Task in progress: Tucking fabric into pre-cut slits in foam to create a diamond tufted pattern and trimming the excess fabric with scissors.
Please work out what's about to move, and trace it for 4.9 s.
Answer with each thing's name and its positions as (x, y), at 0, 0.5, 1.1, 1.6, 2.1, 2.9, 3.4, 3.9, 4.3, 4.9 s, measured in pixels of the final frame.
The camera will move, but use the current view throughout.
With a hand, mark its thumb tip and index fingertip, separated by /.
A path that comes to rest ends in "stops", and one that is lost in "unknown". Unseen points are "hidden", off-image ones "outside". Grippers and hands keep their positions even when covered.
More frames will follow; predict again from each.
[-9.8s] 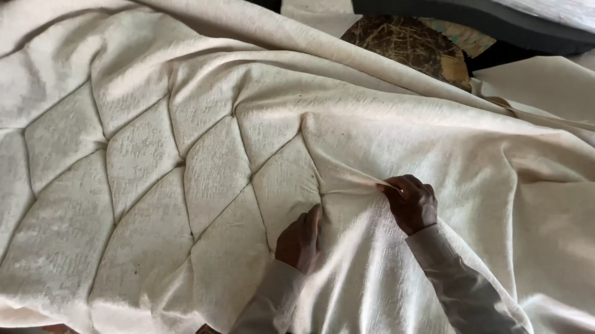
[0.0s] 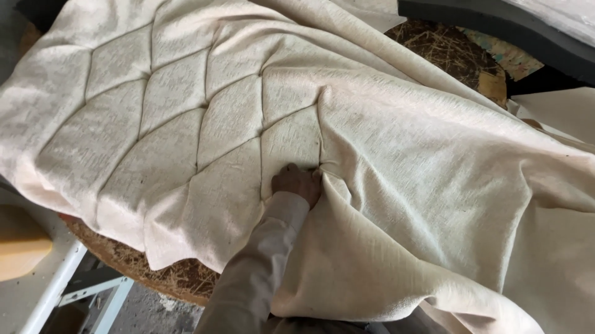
large cream upholstery fabric: (321, 139) (320, 134) (318, 131) (317, 138) (316, 140) (310, 135) (314, 136) stops
left hand: (319, 170)/(298, 178) (322, 192)/(314, 172) (324, 190)/(302, 184) (316, 188)/(297, 185) (307, 198)/(294, 184) (258, 212)/(266, 188) (265, 206)/(263, 206) (267, 210)/(269, 198) (267, 218)/(271, 194) (268, 131)/(259, 122)

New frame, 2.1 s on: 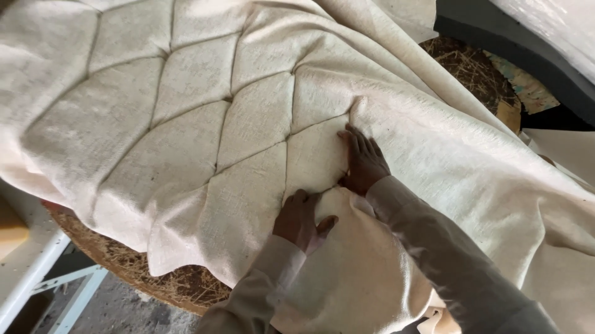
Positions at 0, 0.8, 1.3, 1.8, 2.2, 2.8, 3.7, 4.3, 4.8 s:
large cream upholstery fabric: (348, 156) (343, 150) (347, 152) (347, 151) (346, 148) (350, 150) (358, 145) (354, 145) (351, 141)
left hand: (335, 218)/(318, 199) (283, 229)/(294, 204) (289, 222)/(288, 222) (289, 226)/(292, 213) (285, 233)/(290, 206) (309, 145)/(290, 129) (347, 194)/(357, 177) (354, 188)/(349, 164) (360, 190)/(349, 161)
right hand: (339, 181)/(339, 137) (341, 182)/(336, 130) (343, 182)/(337, 131) (344, 183)/(337, 131) (347, 174)/(342, 128) (352, 173)/(338, 129) (388, 150)/(400, 129) (412, 117)/(427, 106) (356, 147)/(360, 116)

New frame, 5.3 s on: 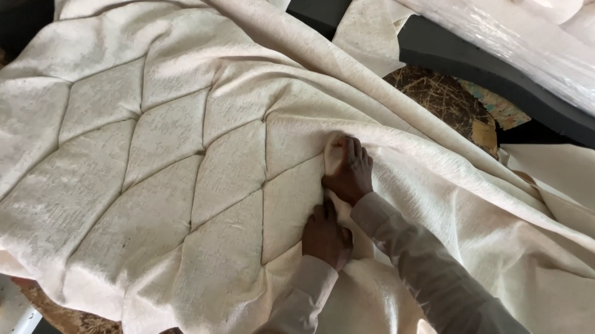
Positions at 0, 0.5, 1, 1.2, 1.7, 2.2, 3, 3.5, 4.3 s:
large cream upholstery fabric: (324, 181) (326, 181) (325, 183) (327, 184) (329, 189) (327, 190) (332, 185) (332, 184) (338, 185)
left hand: (346, 229)/(329, 202) (344, 233)/(333, 203) (339, 234)/(330, 205) (321, 233)/(319, 207) (325, 228)/(304, 175) (332, 220)/(305, 174) (331, 231)/(335, 209) (330, 239)/(348, 218) (379, 243)/(370, 209)
right hand: (329, 179)/(336, 148) (329, 140)/(334, 123) (331, 142)/(337, 124) (331, 142)/(340, 119) (341, 229)/(360, 185) (372, 276)/(385, 244) (420, 267)/(420, 249) (421, 208)/(435, 199) (411, 208)/(416, 200)

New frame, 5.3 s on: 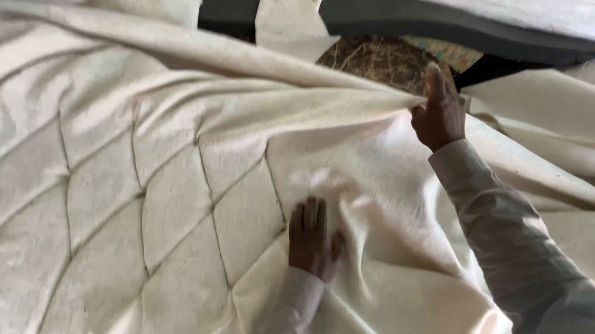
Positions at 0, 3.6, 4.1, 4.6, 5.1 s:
large cream upholstery fabric: (277, 192) (258, 217) (270, 197) (270, 198) (271, 193)
right hand: (424, 106)/(431, 64) (187, 297)/(184, 284) (299, 258)/(301, 255) (306, 268)/(311, 263) (289, 222)/(279, 219)

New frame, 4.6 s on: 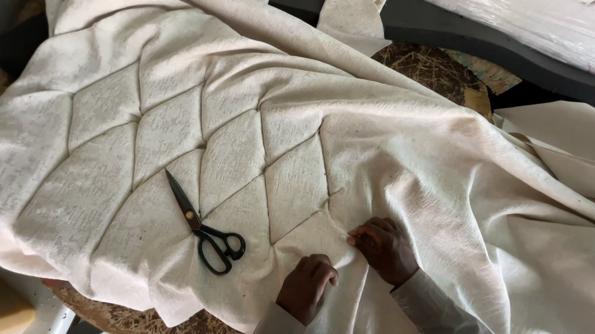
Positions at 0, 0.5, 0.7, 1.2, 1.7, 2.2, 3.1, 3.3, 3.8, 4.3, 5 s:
left hand: (322, 281)/(331, 282) (325, 284)/(334, 284) (319, 249)/(324, 244) (331, 227)/(322, 208) (337, 232)/(319, 213) (327, 229)/(307, 218) (318, 205)/(313, 175) (327, 200)/(315, 163) (328, 202)/(313, 163) (278, 323)/(266, 296) outside
right hand: (350, 238)/(353, 235) (338, 195)/(329, 191) (334, 201)/(330, 201) (333, 197)/(330, 197) (345, 206)/(318, 194) (332, 201)/(324, 195) (352, 178)/(344, 165) (355, 187)/(350, 177) (335, 200)/(332, 176) (349, 207)/(350, 186) outside/(366, 330)

